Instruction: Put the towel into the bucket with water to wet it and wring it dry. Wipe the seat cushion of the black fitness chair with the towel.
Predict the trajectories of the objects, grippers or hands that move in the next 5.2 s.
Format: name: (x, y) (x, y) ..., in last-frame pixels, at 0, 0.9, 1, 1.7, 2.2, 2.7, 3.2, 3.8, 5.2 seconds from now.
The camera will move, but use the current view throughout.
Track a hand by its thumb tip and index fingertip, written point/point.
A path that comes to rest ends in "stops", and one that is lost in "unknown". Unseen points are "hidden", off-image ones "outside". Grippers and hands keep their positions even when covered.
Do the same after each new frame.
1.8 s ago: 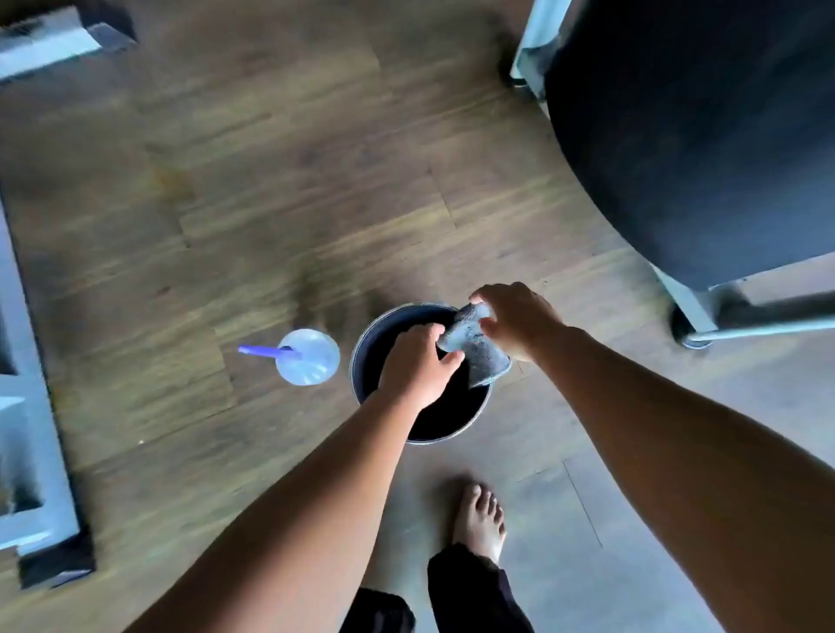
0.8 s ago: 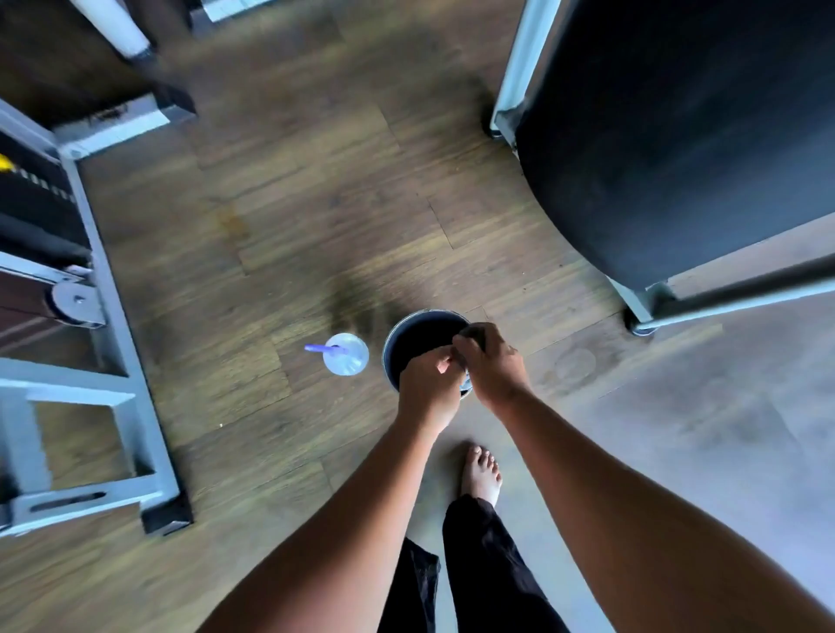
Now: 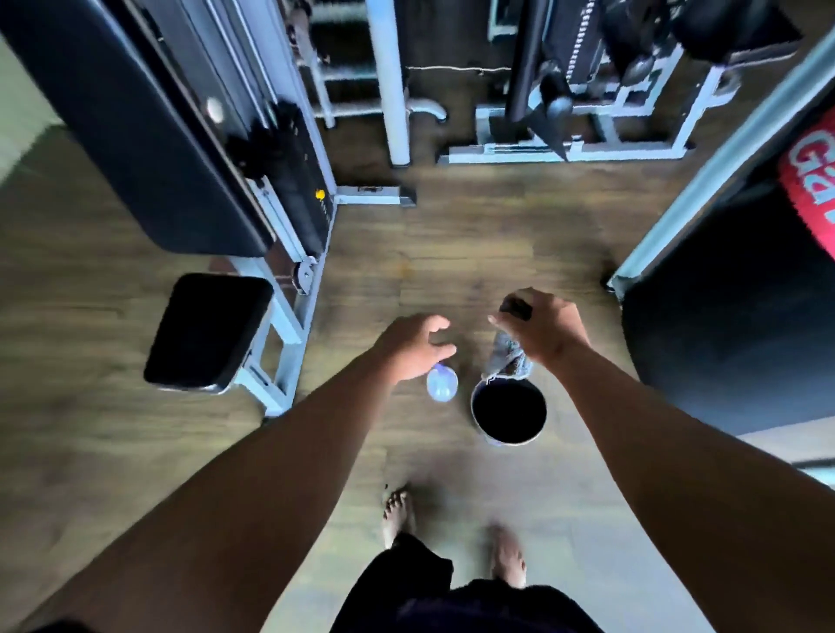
gray towel: (508, 350) (52, 542) (34, 530) (109, 343) (180, 335) (200, 337) (222, 299) (211, 326) (223, 324)
left hand: (454, 350)/(446, 325) outside outside (107, 335)/(116, 326) (185, 314)/(186, 309) (178, 323)/(188, 304) (179, 324)/(188, 305) (178, 324)/(187, 305) (186, 326)/(187, 304)
right hand: (491, 317)/(506, 316) outside/(50, 496) outside/(35, 484) (92, 300)/(118, 309) (187, 339)/(195, 348) (179, 341)/(197, 320) (201, 302)/(220, 281) (192, 331)/(212, 309) (204, 329)/(222, 306)

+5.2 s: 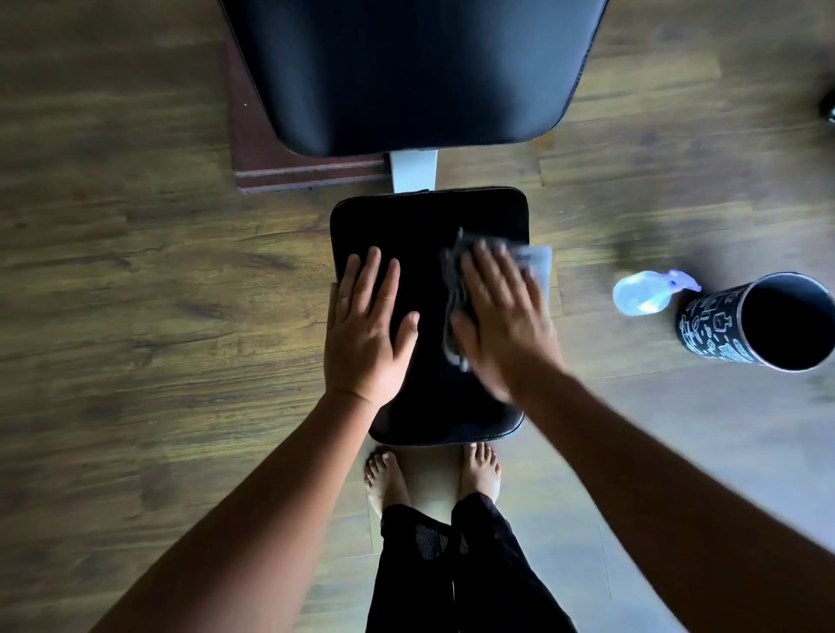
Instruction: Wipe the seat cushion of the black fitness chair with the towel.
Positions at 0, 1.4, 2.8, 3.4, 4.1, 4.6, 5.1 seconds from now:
gray towel: (496, 298) (476, 248) (398, 316) (487, 234) (394, 269) (397, 273) (416, 293)
left hand: (407, 308)/(388, 261) (407, 310)/(390, 264) (351, 356)/(338, 302) (354, 368)/(338, 310) (357, 393)/(343, 334) (358, 406)/(343, 343) (366, 420)/(346, 347)
right hand: (459, 313)/(470, 257) (436, 265)/(453, 210) (364, 339)/(364, 280) (449, 243)/(469, 188) (352, 289)/(363, 229) (354, 292)/(365, 233) (372, 308)/(385, 251)

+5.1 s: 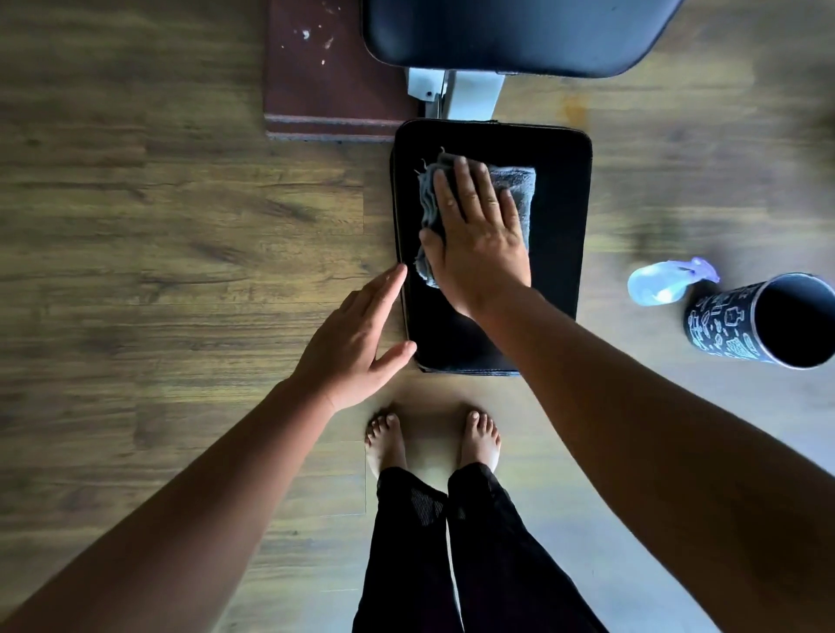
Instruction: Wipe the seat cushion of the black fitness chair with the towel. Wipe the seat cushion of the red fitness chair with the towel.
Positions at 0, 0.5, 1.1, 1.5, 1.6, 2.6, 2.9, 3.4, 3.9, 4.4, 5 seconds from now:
gray towel: (475, 219) (472, 233) (494, 297) (529, 230) (501, 303) (458, 174) (494, 242) (513, 224) (453, 226) (471, 276) outside
left hand: (412, 340)/(398, 265) (405, 332)/(399, 267) (415, 340)/(407, 269) (414, 339)/(406, 269) (415, 340)/(407, 269) (414, 339)/(401, 268) (414, 338)/(403, 270) (414, 340)/(399, 269) (408, 337)/(399, 274) (415, 341)/(405, 259) (798, 366)/(817, 257)
right hand: (430, 228)/(448, 173) (424, 248)/(443, 191) (456, 318)/(466, 256) (484, 241)/(505, 184) (466, 329)/(470, 266) (425, 197)/(428, 136) (451, 255)/(467, 196) (469, 236)/(489, 177) (407, 245)/(426, 178) (459, 278)/(455, 247) outside

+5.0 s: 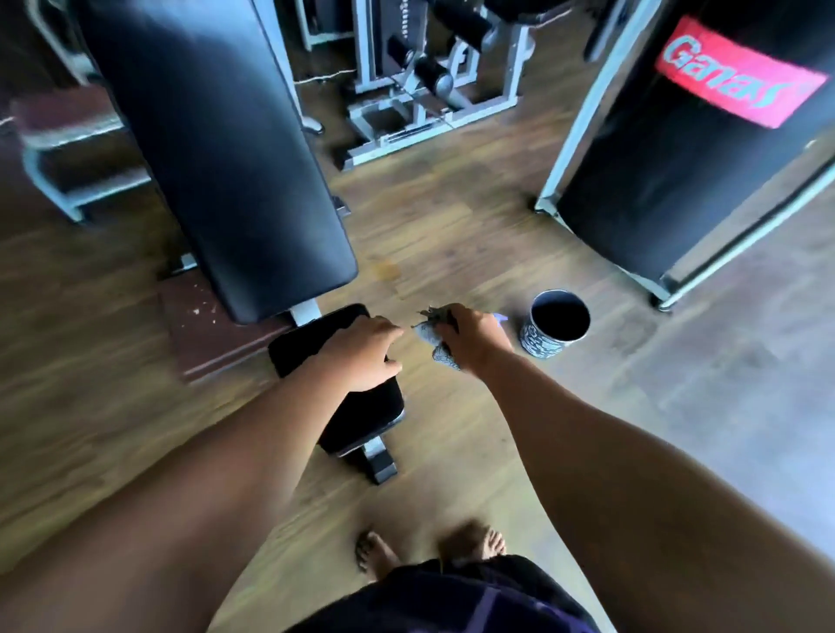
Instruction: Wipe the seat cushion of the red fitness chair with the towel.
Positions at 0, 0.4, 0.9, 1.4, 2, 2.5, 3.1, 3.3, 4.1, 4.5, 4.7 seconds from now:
gray towel: (441, 335) (683, 364) outside outside outside outside outside outside outside (795, 102) (784, 119)
left hand: (400, 362)/(399, 329) (602, 366)/(609, 337) outside outside outside outside outside outside outside (795, 111)/(778, 109) (774, 118)/(760, 116)
right hand: (440, 323)/(443, 320) (687, 350)/(683, 347) outside outside outside outside outside outside outside (796, 96)/(788, 98) (782, 114)/(771, 119)

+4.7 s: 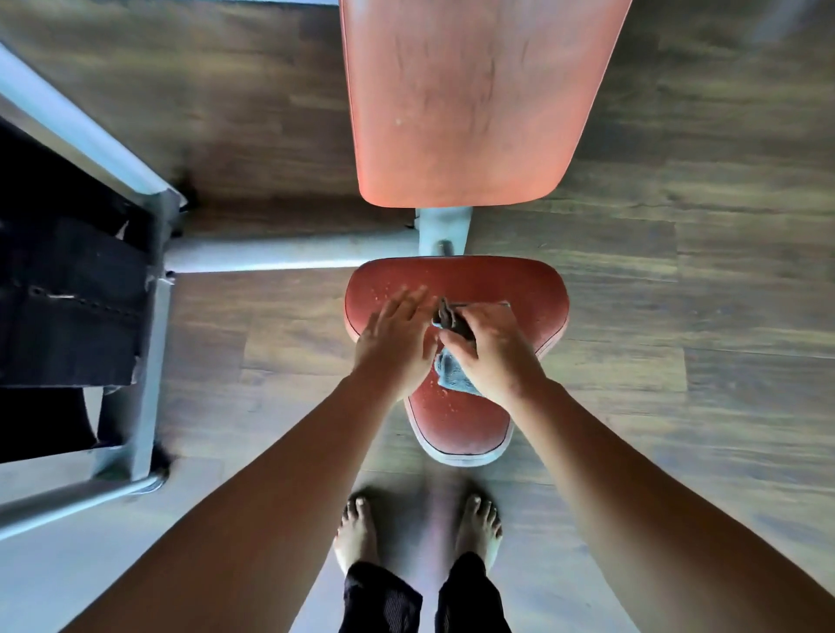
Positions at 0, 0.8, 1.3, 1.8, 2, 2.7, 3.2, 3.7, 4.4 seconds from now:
gray towel: (459, 347) (490, 323) (504, 348) (497, 334) (522, 285) (493, 339) (493, 350) (482, 368) (499, 335)
right hand: (444, 331)/(452, 322) (459, 325)/(469, 287) (477, 359)/(482, 317) (477, 349)/(470, 306) (499, 276)/(509, 249) (460, 336)/(480, 297) (460, 346)/(487, 310) (449, 365)/(477, 325) (474, 338)/(481, 300)

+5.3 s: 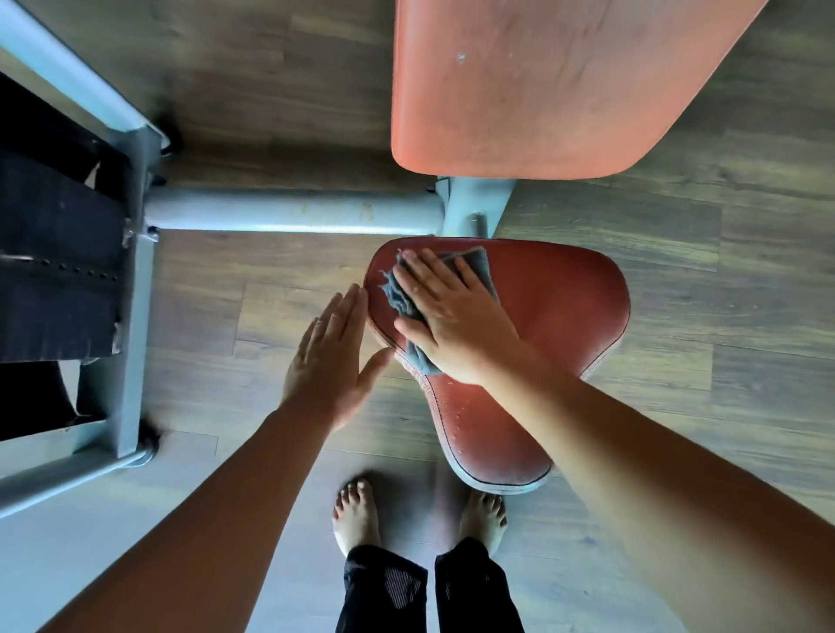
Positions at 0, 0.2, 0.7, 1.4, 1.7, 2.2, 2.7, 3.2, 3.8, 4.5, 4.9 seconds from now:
gray towel: (437, 305) (447, 315) (443, 310) (412, 280) (419, 291) (439, 299) (460, 310) (482, 331) (514, 368) (538, 296) (456, 309)
left hand: (390, 346)/(355, 288) (397, 354)/(355, 291) (410, 352)/(360, 292) (406, 357)/(355, 296) (408, 365)/(357, 306) (427, 398)/(384, 339) (436, 433)/(413, 377) (442, 443)/(415, 379) stops
right hand: (400, 319)/(402, 266) (423, 328)/(410, 280) (424, 326)/(405, 279) (381, 301)/(367, 257) (402, 316)/(376, 277) (413, 321)/(394, 275) (426, 323)/(418, 275) (442, 336)/(449, 287) (471, 363)/(493, 312) (503, 288)/(516, 248) (424, 318)/(422, 270)

